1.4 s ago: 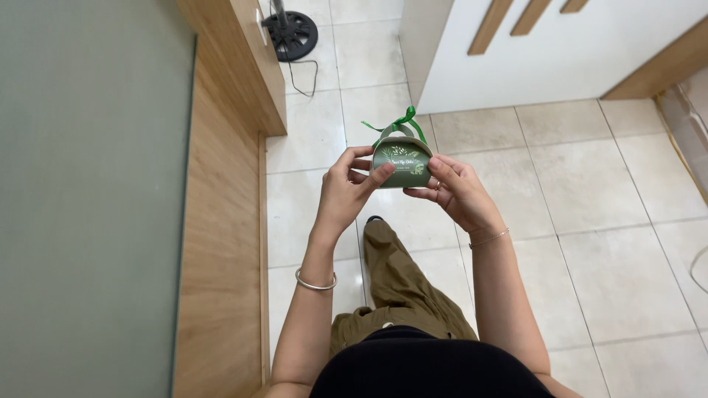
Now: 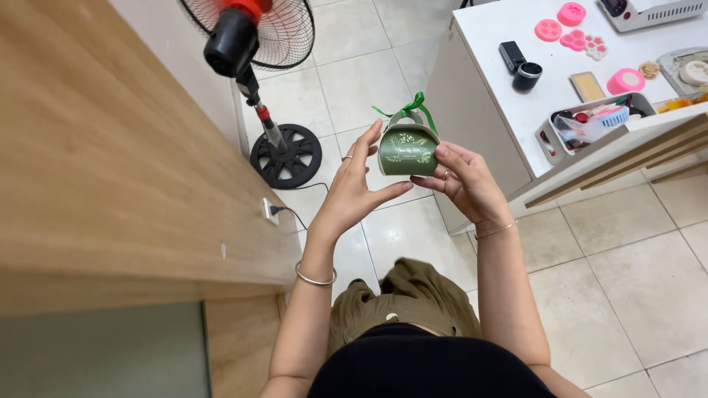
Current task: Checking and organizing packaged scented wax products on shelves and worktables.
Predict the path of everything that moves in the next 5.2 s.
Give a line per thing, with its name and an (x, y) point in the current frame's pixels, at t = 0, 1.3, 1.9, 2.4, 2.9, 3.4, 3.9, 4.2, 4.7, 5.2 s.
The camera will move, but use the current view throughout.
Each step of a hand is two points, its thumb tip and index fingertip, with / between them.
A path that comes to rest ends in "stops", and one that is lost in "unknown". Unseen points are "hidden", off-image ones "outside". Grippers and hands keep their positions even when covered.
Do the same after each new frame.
green gift box with ribbon: (407, 149) outside outside outside outside outside outside outside outside outside
left hand: (413, 189)/(381, 120) outside outside outside outside outside outside outside outside outside
right hand: (441, 147)/(422, 144) outside outside outside outside outside outside outside outside outside

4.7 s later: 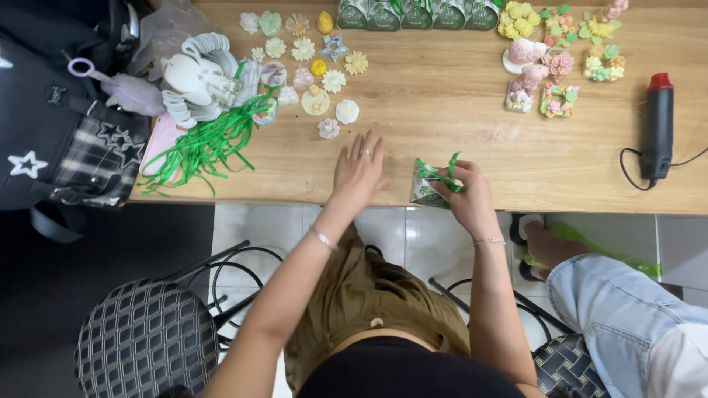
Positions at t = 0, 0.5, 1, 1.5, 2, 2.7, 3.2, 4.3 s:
green gift box with ribbon: (433, 185) (417, 139) (412, 120) (384, 56) (370, 49) (357, 40) (357, 40) hidden
left hand: (386, 183)/(380, 138) (367, 71)/(383, 55) (365, 93)/(372, 73) (356, 96)/(363, 78) (356, 93)/(362, 63) (327, 149)/(311, 137) (309, 246)/(283, 240) outside
right hand: (433, 185)/(439, 174) (421, 140)/(428, 132) (418, 119)/(421, 111) (383, 54)/(389, 44) (375, 46)/(376, 39) (388, 145)/(384, 126) (312, 183)/(301, 175) outside

